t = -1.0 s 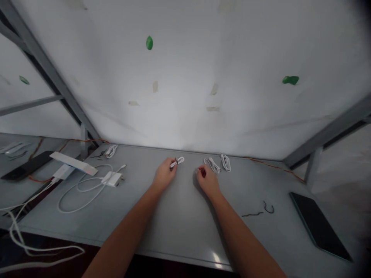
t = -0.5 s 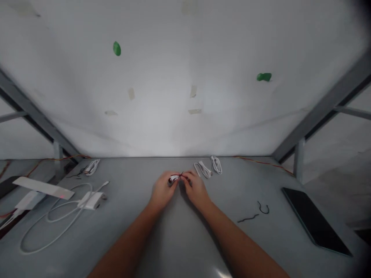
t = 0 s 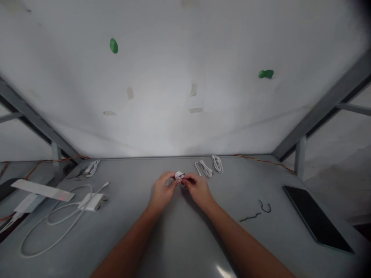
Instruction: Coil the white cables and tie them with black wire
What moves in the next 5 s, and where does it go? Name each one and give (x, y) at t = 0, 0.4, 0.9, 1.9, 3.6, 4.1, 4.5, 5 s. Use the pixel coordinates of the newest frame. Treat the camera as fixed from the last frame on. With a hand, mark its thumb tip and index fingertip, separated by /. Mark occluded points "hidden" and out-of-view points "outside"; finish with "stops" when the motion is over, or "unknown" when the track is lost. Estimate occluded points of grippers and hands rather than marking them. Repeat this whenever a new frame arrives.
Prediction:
white cable: (179, 176) (178, 176) (180, 183) (159, 173) (183, 182) (180, 171) (179, 180) (181, 184)
black wire tie: (182, 178) (182, 181) (182, 184) (204, 188) (259, 201) stops
left hand: (180, 179)/(180, 178) (180, 178)/(180, 175) (178, 173)/(179, 173) (167, 172)/(165, 179) (179, 178)/(176, 176) (106, 170)/(102, 170) (93, 168)/(85, 175) (143, 165)/(140, 166)
right hand: (183, 180)/(180, 182) (182, 181)/(182, 183) (188, 182)/(184, 184) (216, 188)/(213, 191) (184, 178)/(188, 178) unknown

